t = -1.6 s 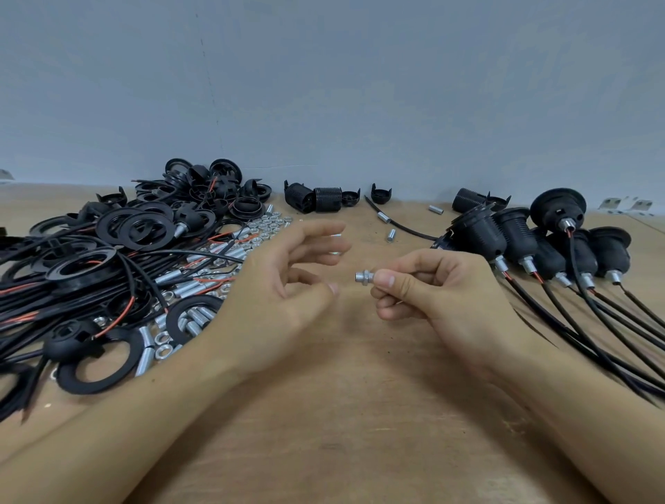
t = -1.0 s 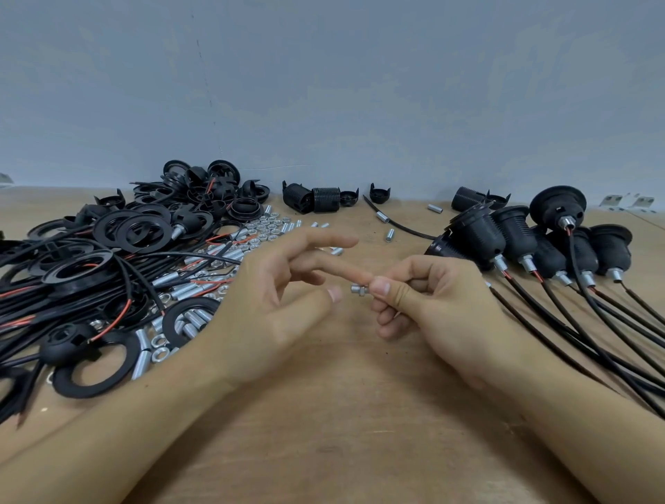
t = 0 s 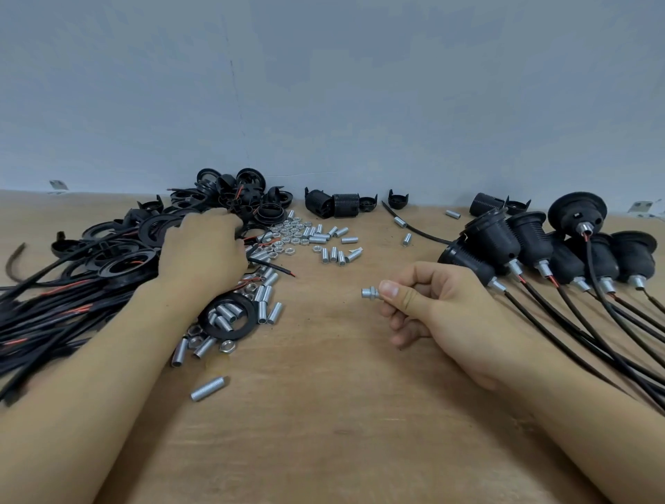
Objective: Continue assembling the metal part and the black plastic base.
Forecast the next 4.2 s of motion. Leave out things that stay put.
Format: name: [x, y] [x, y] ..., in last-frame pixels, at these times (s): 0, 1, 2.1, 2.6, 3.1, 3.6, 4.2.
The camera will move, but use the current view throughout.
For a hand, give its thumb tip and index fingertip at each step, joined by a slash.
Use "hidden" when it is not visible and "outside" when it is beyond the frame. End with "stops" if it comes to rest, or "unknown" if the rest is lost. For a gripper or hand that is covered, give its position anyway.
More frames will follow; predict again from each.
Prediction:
threaded metal tube with nut: [372, 293] [374, 282] [375, 280] [367, 293] [380, 284] [388, 290] [381, 276]
black plastic domed cap: hidden [285, 149] [357, 274] [347, 293] [364, 283] [365, 282] [362, 277]
left hand: [234, 235]/[234, 224] [302, 152]/[288, 137] [371, 296]/[369, 260] [358, 258]/[372, 306] [380, 298]/[374, 266] [386, 302]/[376, 264] [362, 271]/[367, 256]
right hand: [376, 287]/[379, 302] [385, 281]/[383, 292] [381, 278]/[382, 276] [386, 280]/[384, 289] [381, 262]/[385, 293] [387, 263]/[392, 296] [386, 274]/[390, 277]

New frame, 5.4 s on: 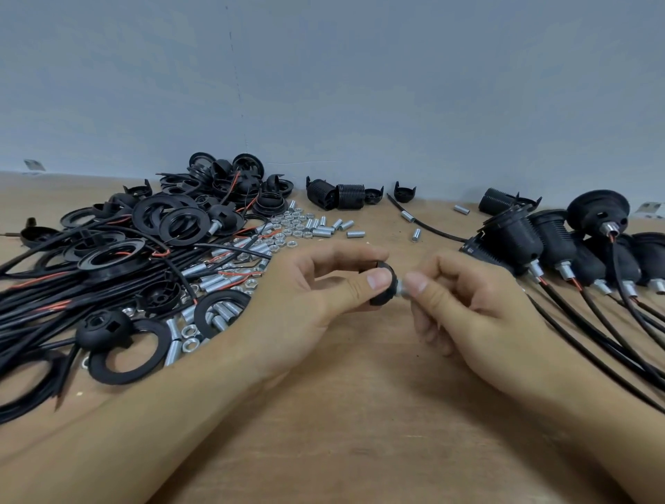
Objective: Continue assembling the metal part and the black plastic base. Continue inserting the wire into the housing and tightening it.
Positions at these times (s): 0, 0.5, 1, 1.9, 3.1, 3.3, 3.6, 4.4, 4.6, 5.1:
threaded metal tube with nut: [402, 288] [407, 285] [396, 279] [414, 294] [414, 279] [416, 269] [452, 244] [390, 300] [374, 314] [348, 299]
black plastic domed cap: [382, 283] [382, 281] [379, 278] [395, 289] [395, 278] [398, 267] [431, 231] [399, 303] [388, 291] [367, 283]
black cable with red and black wires: [223, 247] [223, 247] [223, 247] [223, 247] [241, 227] [290, 189] [368, 256] [446, 262] [519, 210] [570, 200]
left hand: [385, 280]/[387, 260] [388, 270]/[384, 256] [387, 272]/[386, 256] [401, 313]/[405, 277] [226, 221]/[242, 209] [263, 173]/[276, 166] [369, 233]/[378, 217] [407, 316]/[428, 277] [402, 309]/[419, 251] [376, 304]/[397, 245]
right hand: [408, 273]/[409, 304] [421, 256]/[415, 310] [405, 275]/[401, 296] [412, 260]/[432, 318] [406, 261]/[426, 310] [411, 255]/[423, 302] [449, 239]/[450, 282] [467, 216]/[414, 223] [478, 211]/[440, 224] [578, 168]/[549, 191]

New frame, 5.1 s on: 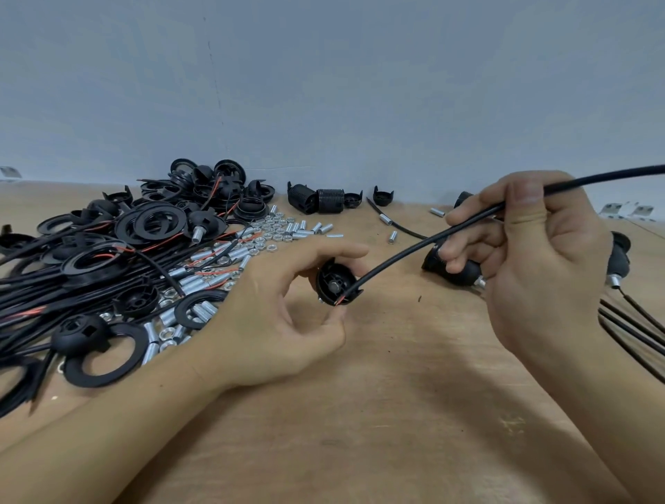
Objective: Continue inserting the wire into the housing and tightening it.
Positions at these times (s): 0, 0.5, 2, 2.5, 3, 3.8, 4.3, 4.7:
threaded metal tube with nut: [320, 298] [323, 306] hidden [462, 245] hidden hidden hidden hidden
black plastic domed cap: [338, 283] [341, 290] [365, 281] [466, 224] [485, 254] [410, 308] [418, 301] [424, 296]
black cable with red and black wires: [509, 203] [507, 208] [390, 253] [418, 294] [513, 366] [506, 400] [379, 272] [391, 259]
left hand: [346, 303]/[365, 246] [349, 308]/[368, 250] [370, 276]/[378, 230] unknown
right hand: [523, 173]/[498, 195] [521, 176]/[496, 197] [366, 273]/[369, 223] [473, 208]/[447, 204] [466, 212]/[449, 221] [370, 300]/[373, 319] [369, 283]/[362, 280] [374, 278]/[372, 274]

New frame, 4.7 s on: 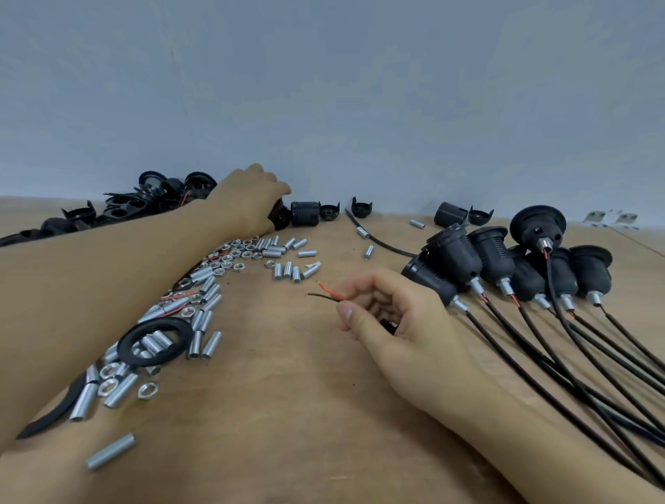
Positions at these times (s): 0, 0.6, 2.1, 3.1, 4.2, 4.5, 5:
black plastic domed cap: [388, 326] [399, 354] hidden [384, 375] [380, 357] [389, 355] [392, 367]
black cable with red and black wires: [335, 297] [367, 271] [387, 355] [354, 346] [300, 341] [359, 333] [315, 352]
black threaded socket housing: [277, 214] [328, 341] [295, 346] [298, 364] [294, 341] [291, 343] [301, 353]
left hand: [272, 223]/[285, 192] [349, 371]/[335, 321] [329, 354]/[316, 346] [326, 364]/[324, 360] [328, 347]/[322, 334] [328, 350]/[323, 341] [330, 356]/[324, 353]
right hand: [336, 306]/[330, 303] [367, 281]/[368, 278] [328, 323]/[321, 333] [315, 352]/[314, 360] [316, 326]/[292, 309] [314, 336]/[305, 340] [335, 348]/[331, 358]

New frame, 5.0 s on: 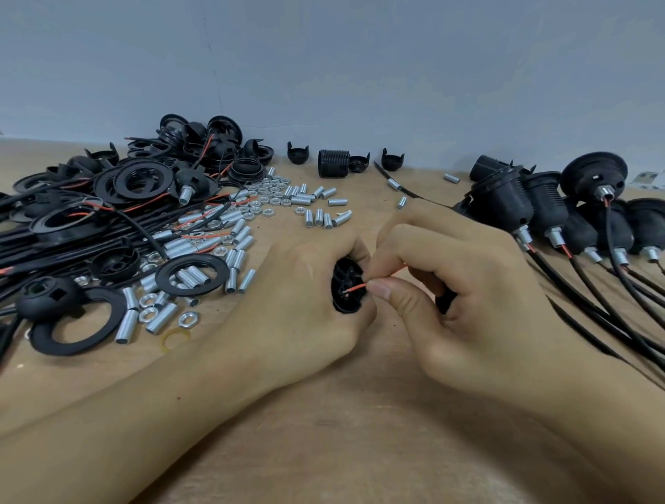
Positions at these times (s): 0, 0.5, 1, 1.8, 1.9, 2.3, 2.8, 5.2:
threaded metal tube with nut: hidden hidden hidden hidden hidden hidden [462, 316] [448, 284]
black plastic domed cap: [445, 301] [440, 306] [432, 310] [429, 294] [431, 292] [425, 296] [437, 302] [415, 276]
black cable with red and black wires: [359, 287] [398, 271] [388, 281] [401, 279] [401, 277] [403, 280] [557, 379] [471, 285]
left hand: [374, 293]/[373, 284] [363, 301]/[365, 290] [353, 310]/[354, 302] [365, 311]/[368, 303] [365, 312]/[368, 303] [365, 313]/[367, 304] [350, 306]/[354, 260] [414, 331]/[393, 264]
right hand: [382, 282]/[379, 290] [370, 287]/[369, 293] [353, 290]/[358, 299] [352, 286]/[349, 290] [355, 285]/[352, 288] [353, 289]/[350, 292] [399, 264]/[394, 224] [400, 326]/[371, 268]

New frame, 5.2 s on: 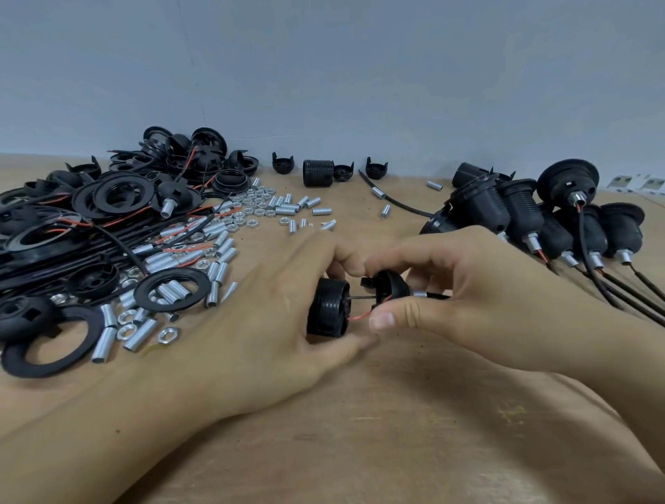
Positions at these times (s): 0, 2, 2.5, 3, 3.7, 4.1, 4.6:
threaded metal tube with nut: [420, 295] hidden hidden [379, 304] [367, 306] [403, 266] hidden
black plastic domed cap: [389, 288] [354, 308] [352, 312] [359, 295] [339, 300] [375, 255] [385, 265]
black threaded socket housing: [328, 308] hidden [327, 311] [335, 293] [305, 297] [335, 246] [341, 265]
black plastic ring: [173, 289] [173, 289] [173, 289] [173, 289] [168, 276] [294, 234] [299, 271]
right hand: [374, 339]/[348, 280] [359, 326]/[328, 309] [352, 333]/[333, 321] [335, 322]/[318, 291] [329, 326]/[308, 291] [358, 278]/[342, 227] [373, 281]/[357, 226]

